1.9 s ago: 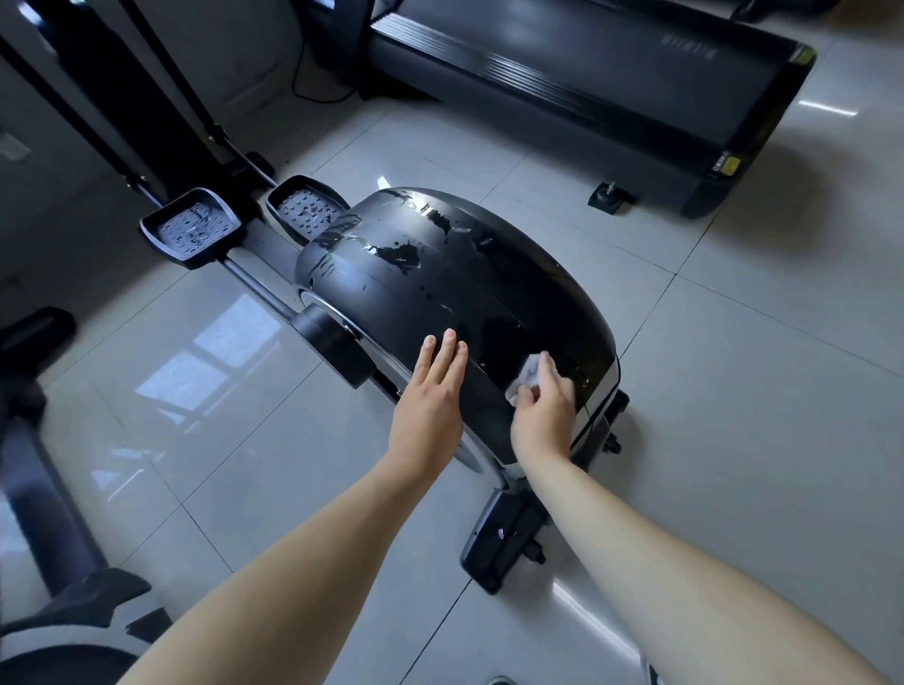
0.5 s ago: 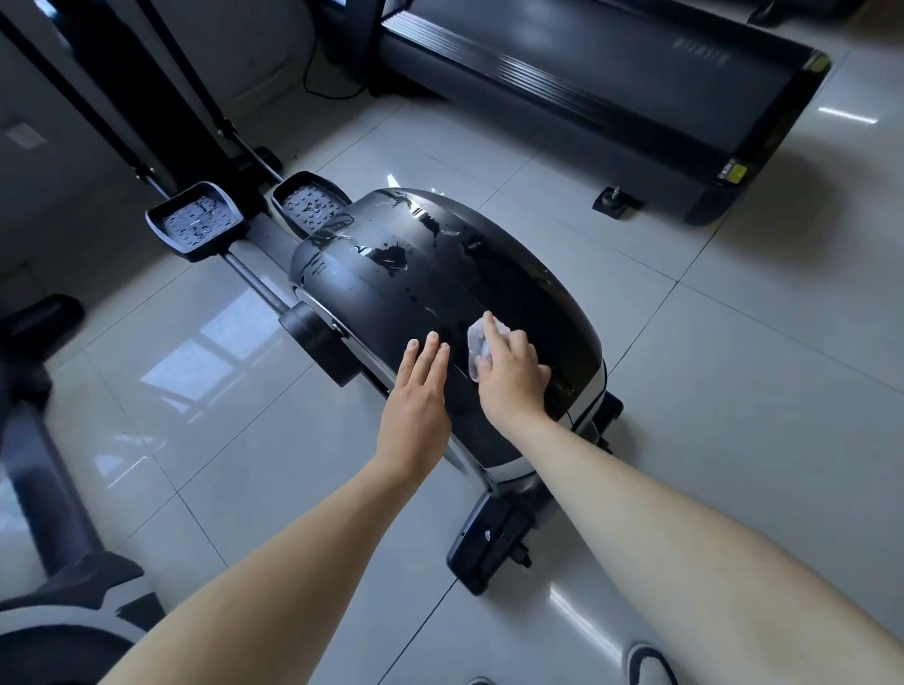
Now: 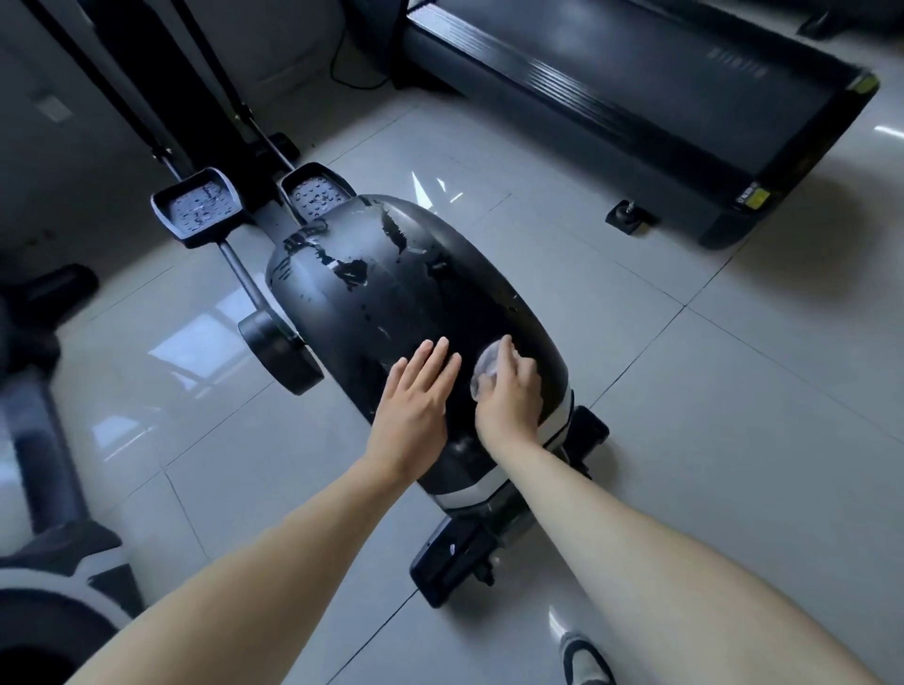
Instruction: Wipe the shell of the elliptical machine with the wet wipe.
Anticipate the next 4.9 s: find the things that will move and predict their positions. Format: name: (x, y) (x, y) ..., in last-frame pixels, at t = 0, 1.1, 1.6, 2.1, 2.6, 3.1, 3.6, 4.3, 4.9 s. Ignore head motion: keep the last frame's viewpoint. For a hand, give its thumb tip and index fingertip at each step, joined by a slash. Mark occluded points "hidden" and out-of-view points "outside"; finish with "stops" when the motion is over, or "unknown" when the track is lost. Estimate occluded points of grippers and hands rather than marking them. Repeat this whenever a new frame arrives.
white wet wipe: (486, 367) (549, 361) (550, 329) (542, 306) (553, 323) (554, 341) (500, 359) (381, 412) (368, 429)
small crumpled white wipe: hidden hidden hidden hidden hidden hidden (431, 414) (382, 456) (375, 464)
left hand: (425, 407)/(450, 356) (438, 402)/(457, 343) (466, 380)/(480, 320) (467, 383)/(481, 321) (465, 383)/(481, 319) (459, 389)/(478, 324) (412, 419)/(428, 366) (382, 455)/(381, 416) (379, 458)/(377, 419)
right hand: (487, 371)/(510, 333) (535, 382)/(543, 350) (541, 336)/(540, 318) (533, 321)/(526, 299) (539, 339)/(539, 318) (544, 369)/(546, 341) (500, 403)/(496, 361) (434, 448)/(378, 411) (414, 449)/(374, 435)

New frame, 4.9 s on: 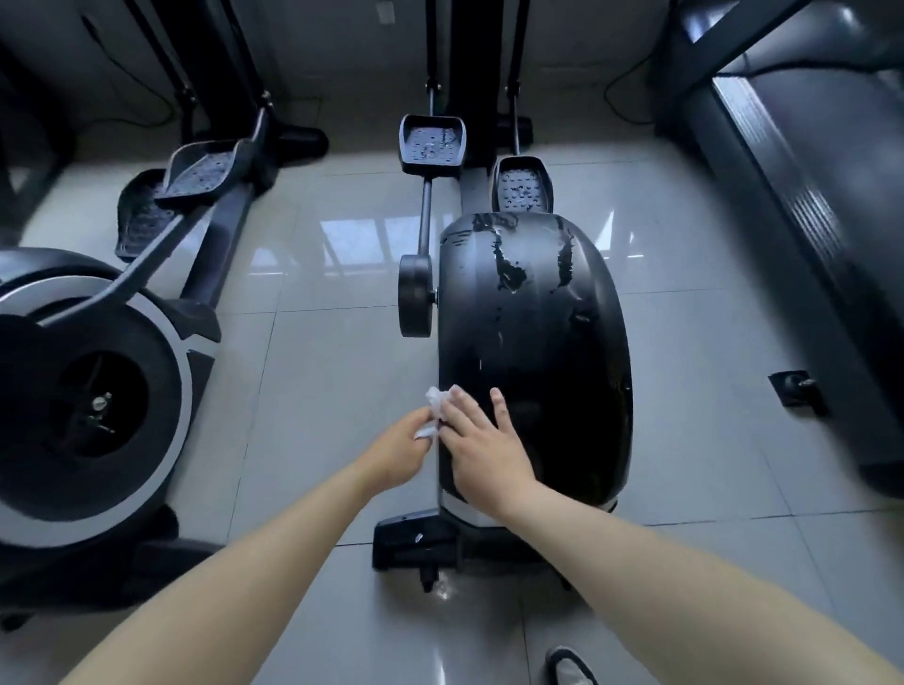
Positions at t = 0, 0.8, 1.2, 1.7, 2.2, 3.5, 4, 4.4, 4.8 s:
white wet wipe: (439, 401) (451, 382) (452, 385) (452, 362) (468, 372) (471, 363) (443, 374) (440, 378) (476, 318)
small crumpled white wipe: (425, 429) (449, 450) (453, 452) (451, 466) (453, 471) (465, 415) (457, 416) (455, 419) (467, 413)
left hand: (431, 428)/(450, 398) (449, 457)/(447, 421) (446, 460)/(444, 427) (442, 479)/(443, 437) (445, 479)/(447, 439) (459, 419)/(467, 381) (451, 425)/(465, 381) (449, 431)/(469, 389) (456, 424)/(458, 380)
right hand: (460, 443)/(440, 408) (475, 396)/(449, 363) (478, 404)/(447, 372) (477, 386)/(451, 351) (499, 402)/(476, 362) (504, 399)/(478, 364) (471, 385)/(444, 371) (464, 389)/(440, 373) (505, 356)/(482, 309)

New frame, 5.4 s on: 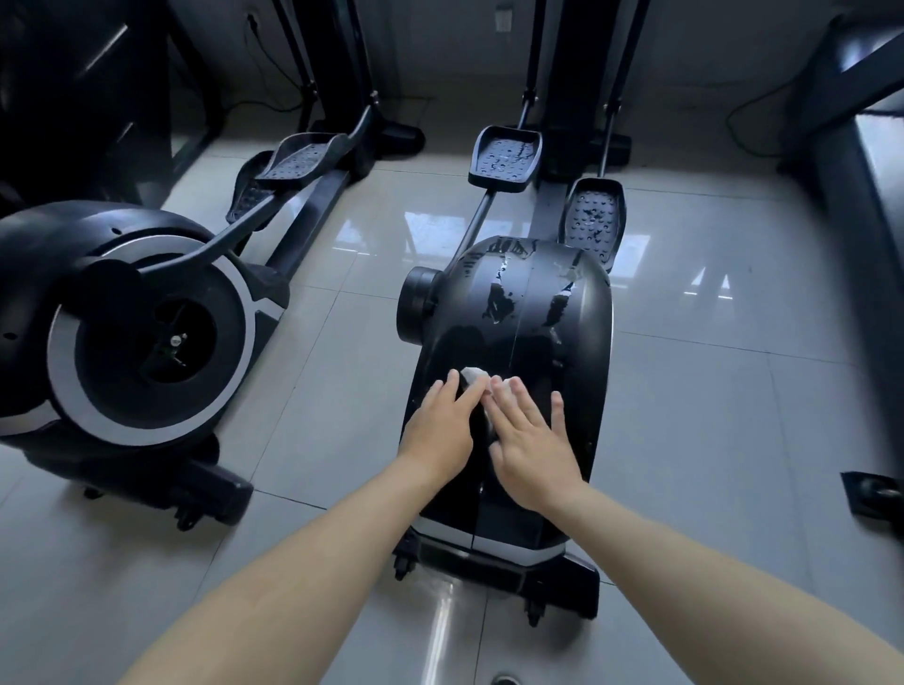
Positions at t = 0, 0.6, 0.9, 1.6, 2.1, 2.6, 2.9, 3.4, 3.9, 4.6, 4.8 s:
white wet wipe: (476, 377) (522, 383) (539, 367) (495, 441) (487, 434) (476, 400) (565, 389) (586, 368) (578, 344) (569, 340) (564, 320)
left hand: (454, 415)/(481, 368) (482, 410)/(495, 366) (488, 409)/(505, 363) (445, 450)/(465, 406) (449, 451)/(468, 412) (460, 434)/(484, 405) (513, 437)/(540, 390) (510, 433)/(542, 388) (510, 432)/(540, 384) (532, 403)/(537, 355) (537, 395)/(543, 349)
right hand: (501, 434)/(491, 379) (542, 439)/(533, 383) (556, 424)/(552, 367) (522, 491)/(501, 435) (500, 489)/(482, 434) (506, 455)/(489, 399) (560, 456)/(574, 402) (569, 424)/(585, 380) (580, 393)/(589, 348) (595, 387)/(581, 340) (592, 356)/(575, 314)

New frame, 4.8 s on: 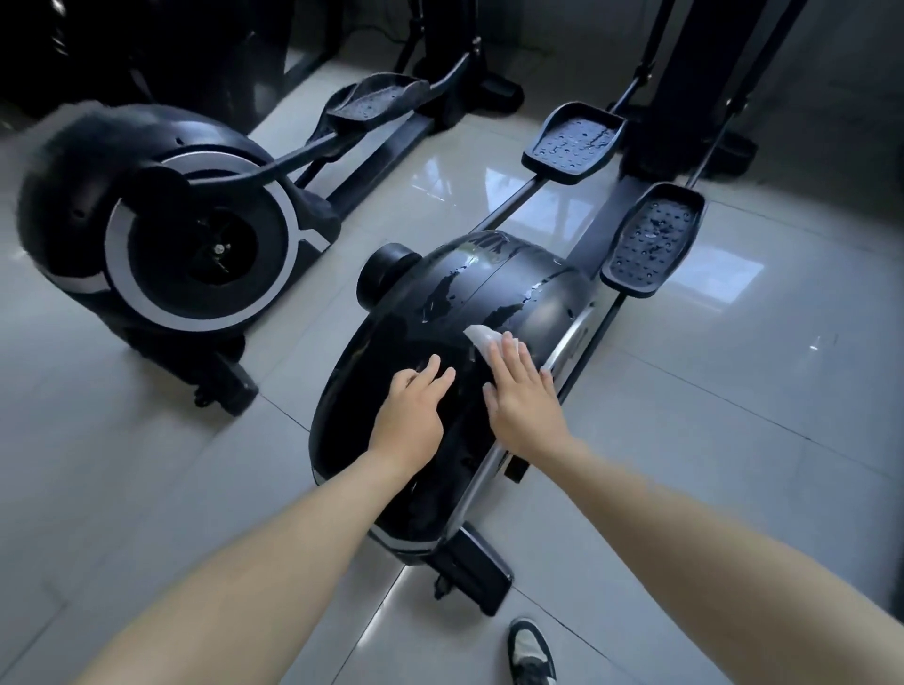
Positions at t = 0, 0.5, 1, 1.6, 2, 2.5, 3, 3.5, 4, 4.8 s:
white wet wipe: (483, 339) (469, 331) (472, 323) (472, 300) (444, 292) (415, 282) (411, 272) (392, 274) (401, 265) (393, 270)
left hand: (421, 403)/(449, 362) (412, 400)/(449, 360) (416, 399)/(448, 360) (386, 384)/(400, 339) (372, 383)/(399, 341) (349, 371)/(365, 330) (336, 345)/(367, 319) (333, 342)/(366, 318) (329, 347)/(363, 321) (384, 302)/(403, 270)
right hand: (497, 383)/(499, 337) (502, 377)/(485, 329) (496, 370)/(485, 321) (484, 342)/(478, 294) (459, 327)/(451, 288) (425, 317)/(421, 277) (416, 299)/(419, 267) (398, 290)/(401, 271) (408, 281)/(409, 262) (415, 272)/(398, 279)

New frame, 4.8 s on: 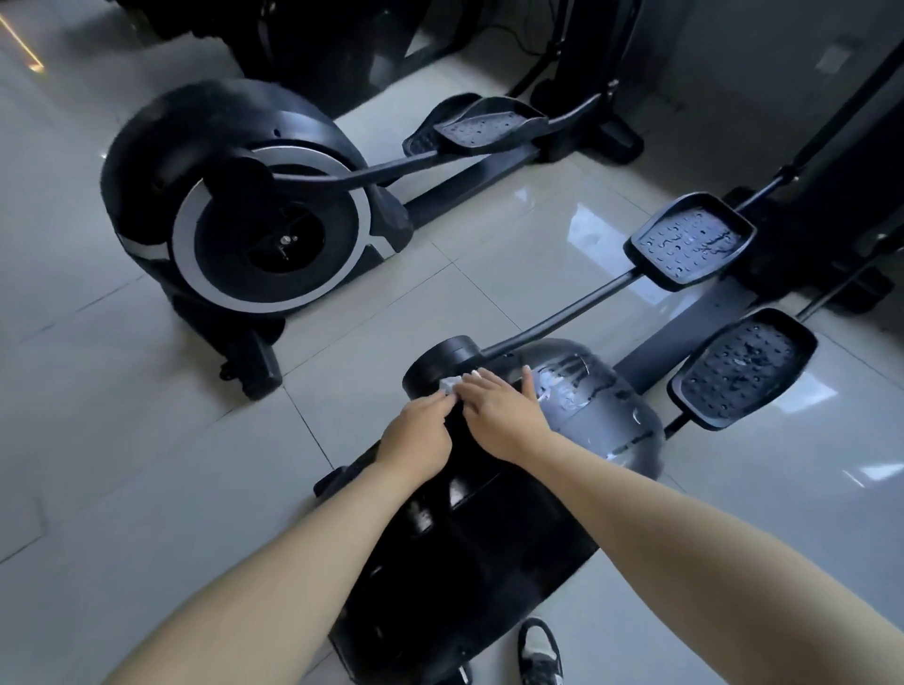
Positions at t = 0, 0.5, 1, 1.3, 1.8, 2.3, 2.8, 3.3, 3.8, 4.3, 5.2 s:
white wet wipe: (451, 384) (457, 378) (489, 383) (526, 368) (509, 385) (441, 396) (509, 402) (560, 415) (563, 429) (586, 454) (621, 491)
left hand: (430, 423)/(462, 385) (430, 422)/(456, 379) (447, 444)/(467, 401) (452, 445)/(469, 389) (433, 454)/(457, 413) (408, 474)/(433, 428) (422, 480)/(439, 428) (456, 495)/(487, 439) (468, 495)/(491, 439) (468, 507)/(503, 450) (494, 525)/(537, 476)
right hand: (474, 397)/(454, 392) (471, 393)/(452, 377) (511, 421)/(497, 388) (546, 406)/(531, 393) (517, 431)/(515, 393) (459, 425)/(448, 399) (522, 454)/(514, 407) (572, 468)/(562, 435) (570, 488)/(562, 446) (578, 504)/(579, 460) (595, 536)/(616, 473)

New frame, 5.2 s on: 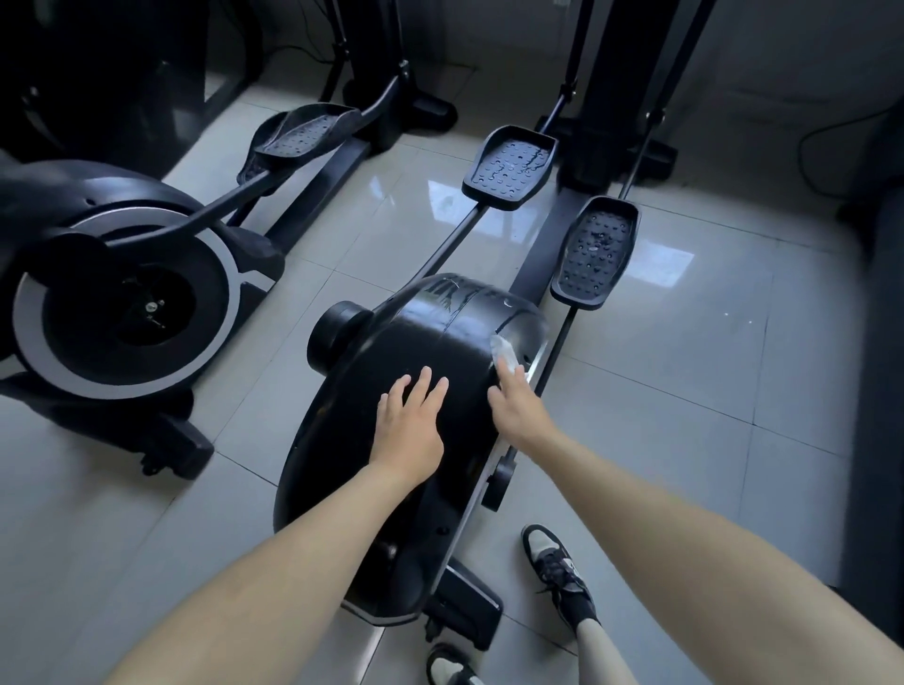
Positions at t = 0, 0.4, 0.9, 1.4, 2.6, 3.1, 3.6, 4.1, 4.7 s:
white wet wipe: (503, 352) (486, 353) (505, 327) (503, 325) (483, 309) (458, 301) (433, 284) (410, 283) (435, 278)
left hand: (420, 424)/(438, 371) (432, 404)/(449, 360) (453, 372)/(472, 328) (458, 375)/(474, 327) (450, 369)/(460, 326) (421, 373)/(425, 328) (374, 359)/(379, 316) (366, 353)/(380, 315) (379, 347)/(380, 310)
right hand: (499, 394)/(494, 342) (490, 393)/(481, 355) (508, 362)/(492, 335) (518, 364)/(494, 336) (518, 340)/(482, 323) (486, 333)/(457, 307) (442, 308)/(432, 298) (418, 300)/(407, 287) (438, 298)/(433, 286)

